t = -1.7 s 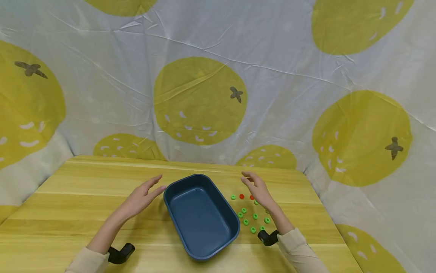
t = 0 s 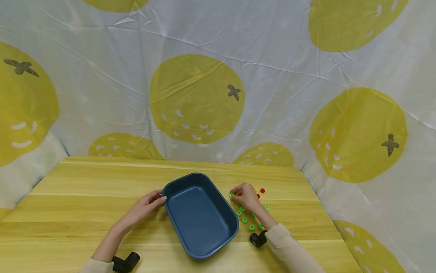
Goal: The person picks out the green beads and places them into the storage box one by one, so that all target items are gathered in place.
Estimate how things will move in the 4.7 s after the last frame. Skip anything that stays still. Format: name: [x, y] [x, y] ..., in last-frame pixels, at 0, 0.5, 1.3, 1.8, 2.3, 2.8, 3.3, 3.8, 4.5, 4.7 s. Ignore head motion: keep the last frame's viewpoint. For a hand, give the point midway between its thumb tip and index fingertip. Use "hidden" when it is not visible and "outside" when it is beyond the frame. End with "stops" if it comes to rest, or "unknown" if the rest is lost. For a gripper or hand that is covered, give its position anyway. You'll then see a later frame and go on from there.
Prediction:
green bead: [232, 196] [232, 186] [193, 171] [182, 192] [175, 205] stops
right hand: [226, 196] [227, 187] [188, 172] [175, 193] [168, 206] [169, 206] [171, 198] [183, 181] [220, 178] [226, 186]

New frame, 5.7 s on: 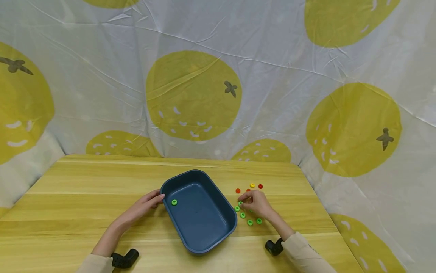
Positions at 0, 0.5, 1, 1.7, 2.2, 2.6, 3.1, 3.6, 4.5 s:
green bead: [240, 203] [240, 204] [242, 201] [235, 186] [217, 178] [200, 174] [184, 181] [182, 190] [180, 194]
right hand: [235, 204] [235, 205] [235, 204] [229, 188] [212, 180] [194, 175] [178, 183] [174, 192] [173, 196]

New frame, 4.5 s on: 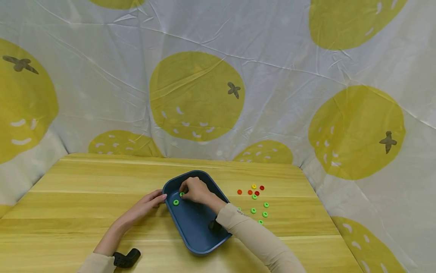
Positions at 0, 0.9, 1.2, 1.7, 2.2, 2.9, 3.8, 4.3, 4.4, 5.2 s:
green bead: [239, 210] [239, 210] [239, 210] [239, 210] [239, 210] [239, 210] [238, 209] [240, 205] [240, 202] [229, 182]
right hand: [175, 196] [174, 189] [177, 180] [194, 171] [216, 173] [231, 195] [231, 211] [233, 207] [234, 204] [222, 183]

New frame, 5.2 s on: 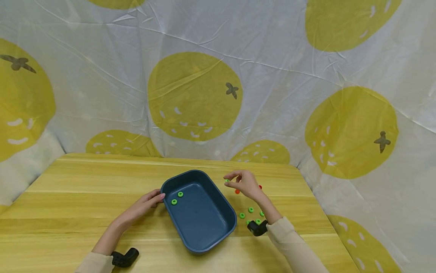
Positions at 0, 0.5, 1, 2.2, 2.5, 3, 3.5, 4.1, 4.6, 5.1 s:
green bead: [227, 181] [209, 175] [193, 177] [187, 192] stops
right hand: [220, 182] [203, 174] [186, 178] [179, 193] [179, 193] [179, 184] [192, 174] [211, 173] [224, 186] [232, 199]

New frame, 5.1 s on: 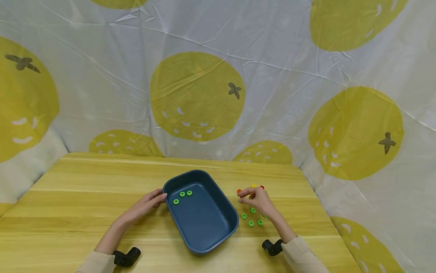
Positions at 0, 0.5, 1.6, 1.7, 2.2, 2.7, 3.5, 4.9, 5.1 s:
green bead: [244, 216] [244, 216] [244, 202] [243, 198] [230, 182] [208, 175] [188, 189] [184, 203] [185, 203]
right hand: [234, 200] [237, 215] [239, 205] [237, 201] [224, 184] [202, 177] [182, 191] [177, 203] [178, 201]

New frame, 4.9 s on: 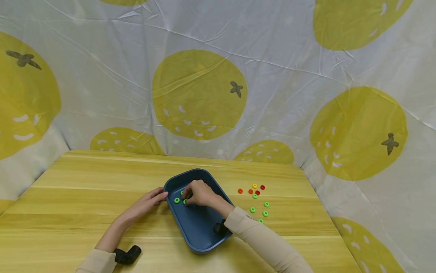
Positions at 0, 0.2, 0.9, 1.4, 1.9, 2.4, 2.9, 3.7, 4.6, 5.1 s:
green bead: [253, 209] [253, 209] [253, 209] [253, 209] [253, 209] [253, 209] [253, 209] [252, 210] [253, 208] [249, 192]
right hand: [178, 202] [179, 200] [186, 187] [200, 181] [217, 181] [234, 191] [244, 203] [246, 211] [247, 210] [243, 194]

